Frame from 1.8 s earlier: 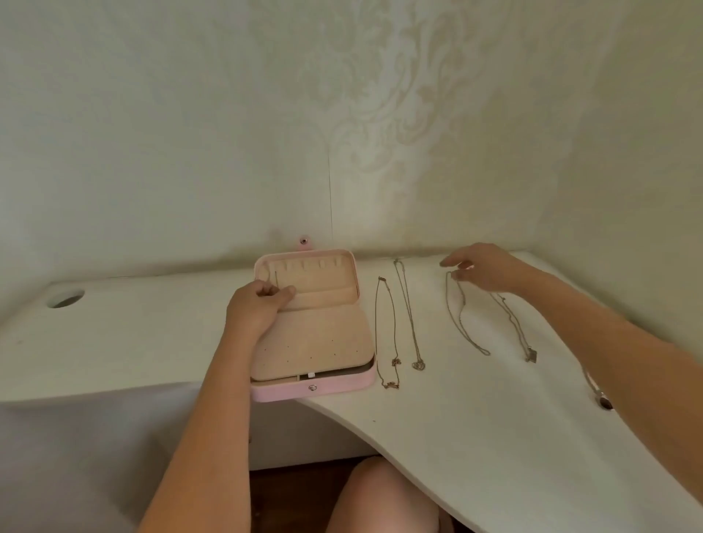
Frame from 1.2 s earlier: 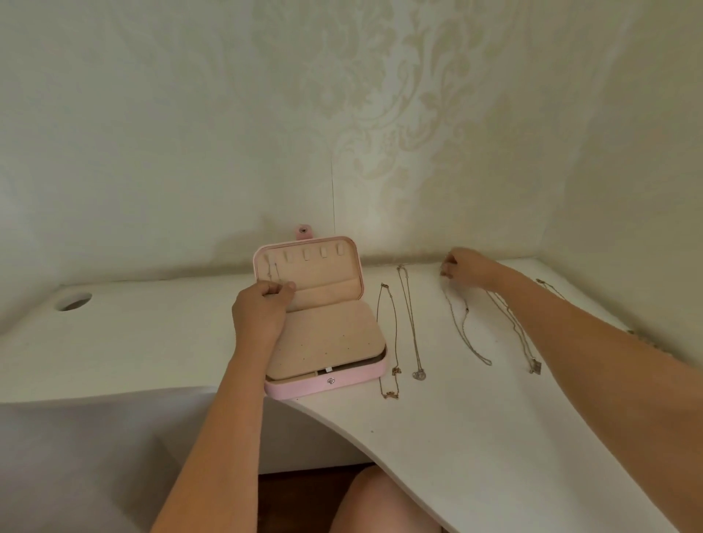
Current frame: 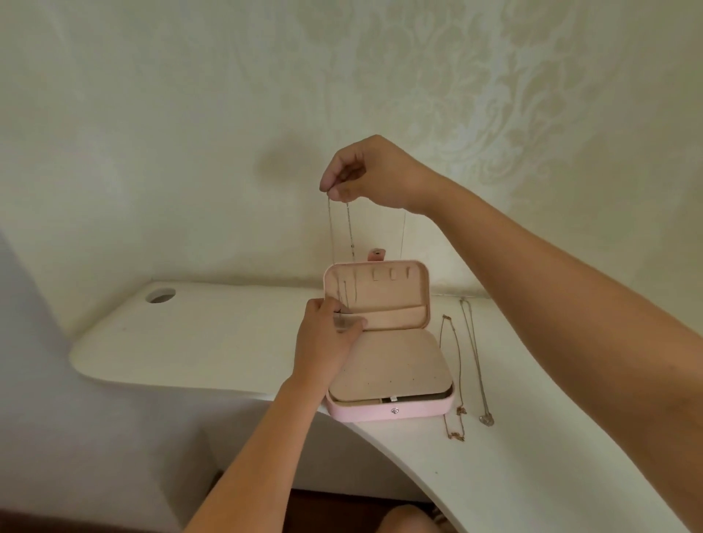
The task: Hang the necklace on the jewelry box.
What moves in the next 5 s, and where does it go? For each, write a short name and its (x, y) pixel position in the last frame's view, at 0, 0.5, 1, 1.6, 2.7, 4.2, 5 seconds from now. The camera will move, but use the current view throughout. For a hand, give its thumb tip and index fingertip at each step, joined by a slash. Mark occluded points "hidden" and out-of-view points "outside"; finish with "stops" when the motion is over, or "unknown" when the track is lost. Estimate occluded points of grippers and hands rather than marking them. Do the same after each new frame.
plain silver chain necklace: (342, 253) (333, 242) (334, 243) (336, 288) (338, 293) stops
right hand: (334, 197)/(327, 191) (328, 180)/(320, 172) (329, 180)/(324, 172) (340, 255)/(333, 255) (333, 270)/(331, 257) (376, 265)/(370, 262) (470, 303)/(478, 308)

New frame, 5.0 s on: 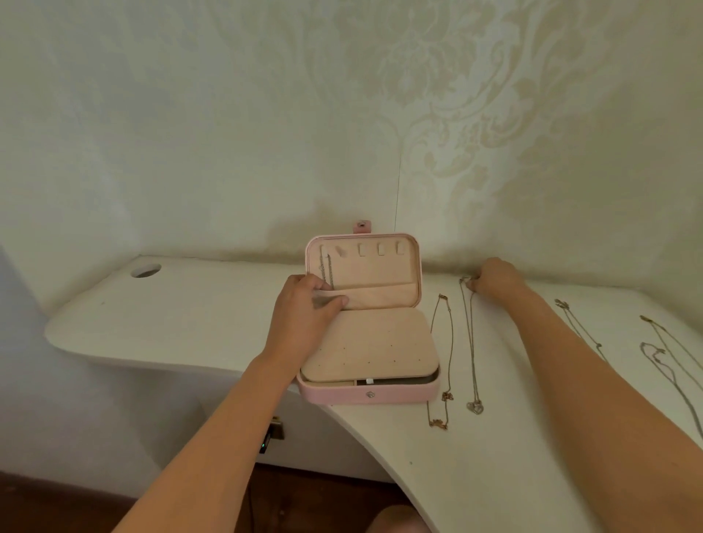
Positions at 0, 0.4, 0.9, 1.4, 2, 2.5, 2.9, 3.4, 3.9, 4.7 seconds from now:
pink jewelry box: (366, 321) (369, 321) (369, 321) (371, 322) (371, 321) (372, 321) (372, 321) (372, 322) (370, 322) (397, 330)
silver necklace with heart pendant: (471, 341) (467, 334) (419, 235) (320, 197) (319, 208) (323, 240) (329, 262) (334, 269) (340, 271) (376, 276)
left hand: (344, 296)/(328, 293) (343, 297)/(329, 291) (348, 298)/(327, 295) (350, 299)/(328, 292) (348, 297)/(327, 291) (348, 298)/(327, 292) (349, 298)/(327, 292) (348, 299)/(327, 293) (348, 299)/(327, 291) (381, 308)/(359, 296)
right hand: (471, 282)/(479, 288) (463, 254)/(456, 247) (419, 122)/(409, 115) (341, 76)/(334, 68) (321, 111)/(310, 99) (333, 187)/(330, 179) (337, 231)/(331, 226) (340, 240)/(331, 240) (343, 252)/(344, 253) (621, 273)/(599, 273)

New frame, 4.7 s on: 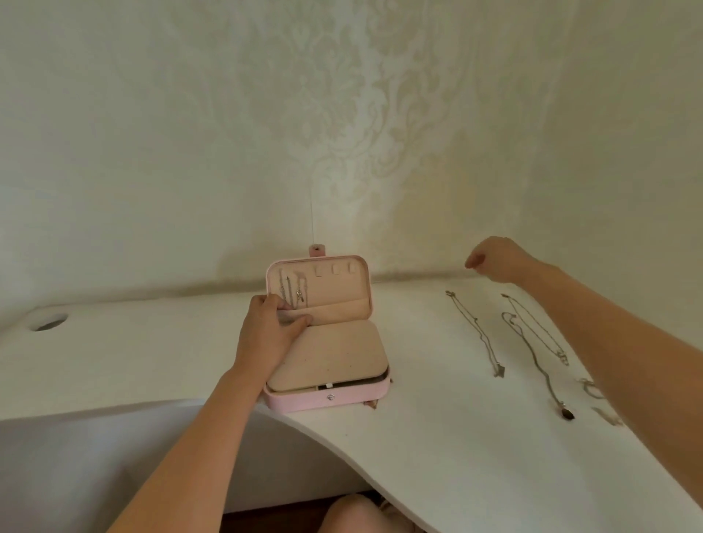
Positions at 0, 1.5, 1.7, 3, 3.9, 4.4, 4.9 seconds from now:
gold chain necklace: (537, 329) (382, 244) (343, 251) (297, 242) (313, 282) stops
right hand: (480, 264)/(468, 266) (370, 172)/(359, 171) (321, 166)/(313, 161) (287, 174)/(279, 167) (310, 255)/(307, 256) (317, 272)/(316, 271) (317, 267)/(313, 263)

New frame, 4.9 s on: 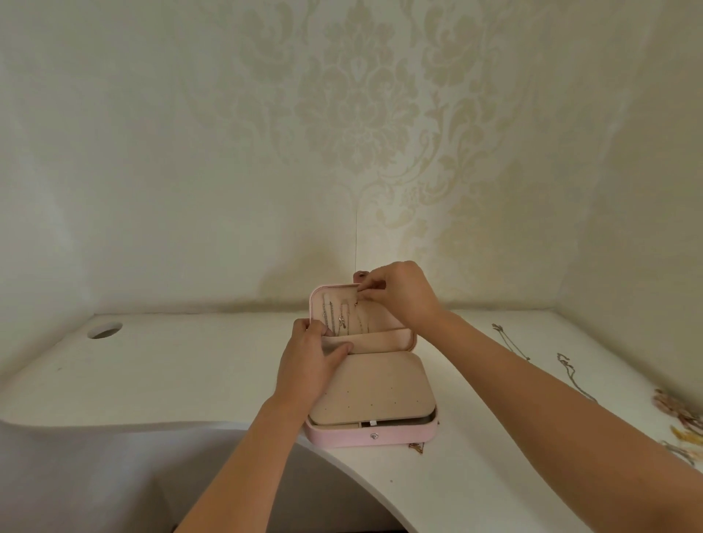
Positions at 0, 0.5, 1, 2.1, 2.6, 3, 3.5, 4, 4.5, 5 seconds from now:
necklace with dark teardrop pendant: (578, 384) (578, 384) (578, 384) hidden (622, 436) (630, 439) (625, 433) (629, 432) (631, 434) (634, 435)
right hand: (362, 294)/(358, 290) (361, 284)/(360, 285) (361, 281)/(362, 281) (384, 283)/(384, 274) (563, 369)/(571, 361) (570, 369)/(576, 361) (581, 368)/(583, 360) (583, 366)/(586, 361) (580, 365)/(590, 370) (567, 358)/(572, 360)

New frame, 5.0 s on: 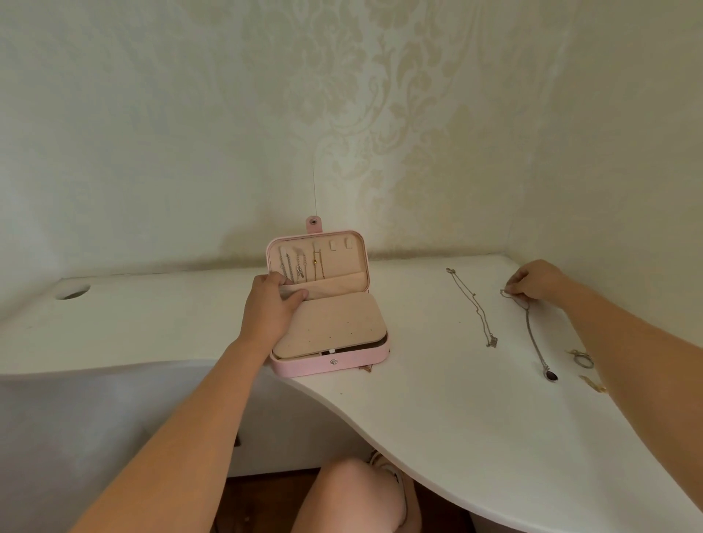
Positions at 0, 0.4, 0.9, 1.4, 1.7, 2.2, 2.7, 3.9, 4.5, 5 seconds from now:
silver necklace with square pendant: (476, 306) (477, 307) (473, 309) (472, 307) (464, 300) (436, 247) (311, 214) (286, 216) (287, 242) (285, 259)
right hand: (508, 292)/(510, 293) (453, 271)/(458, 268) (462, 275)/(456, 268) (450, 260)/(453, 267) (442, 244)/(438, 244) (415, 174)/(410, 178) (293, 125)/(289, 119) (281, 146)/(274, 137) (293, 214)/(291, 211) (292, 245)/(288, 244)

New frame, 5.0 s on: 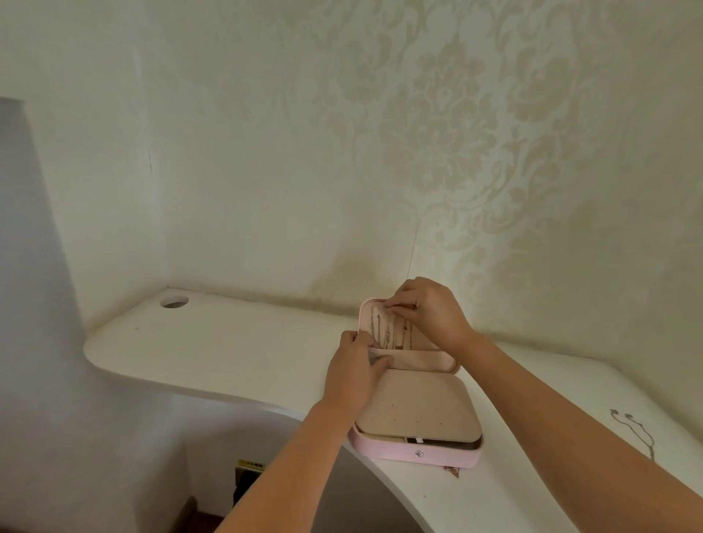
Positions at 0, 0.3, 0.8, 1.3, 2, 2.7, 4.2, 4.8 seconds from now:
pink jewelry box: (414, 384) (414, 383) (414, 382) (386, 366) (363, 376) stops
silver necklace with square pendant: (390, 327) (389, 329) (391, 330) (356, 323) stops
rose gold charm necklace: (453, 471) (453, 471) (453, 471) (453, 471) (454, 414) (469, 385) (402, 284) (389, 308)
left hand: (390, 353)/(375, 343) (390, 352)/(375, 340) (389, 352)/(373, 340) (365, 330)/(355, 345) (349, 335)/(334, 352) (362, 344)/(334, 335) stops
right hand: (388, 309)/(384, 307) (392, 306)/(393, 289) (388, 311)/(391, 304) (468, 300)/(462, 300) (441, 356)/(447, 362) (443, 290)/(435, 294) (398, 219)/(395, 213) (390, 271)/(390, 262)

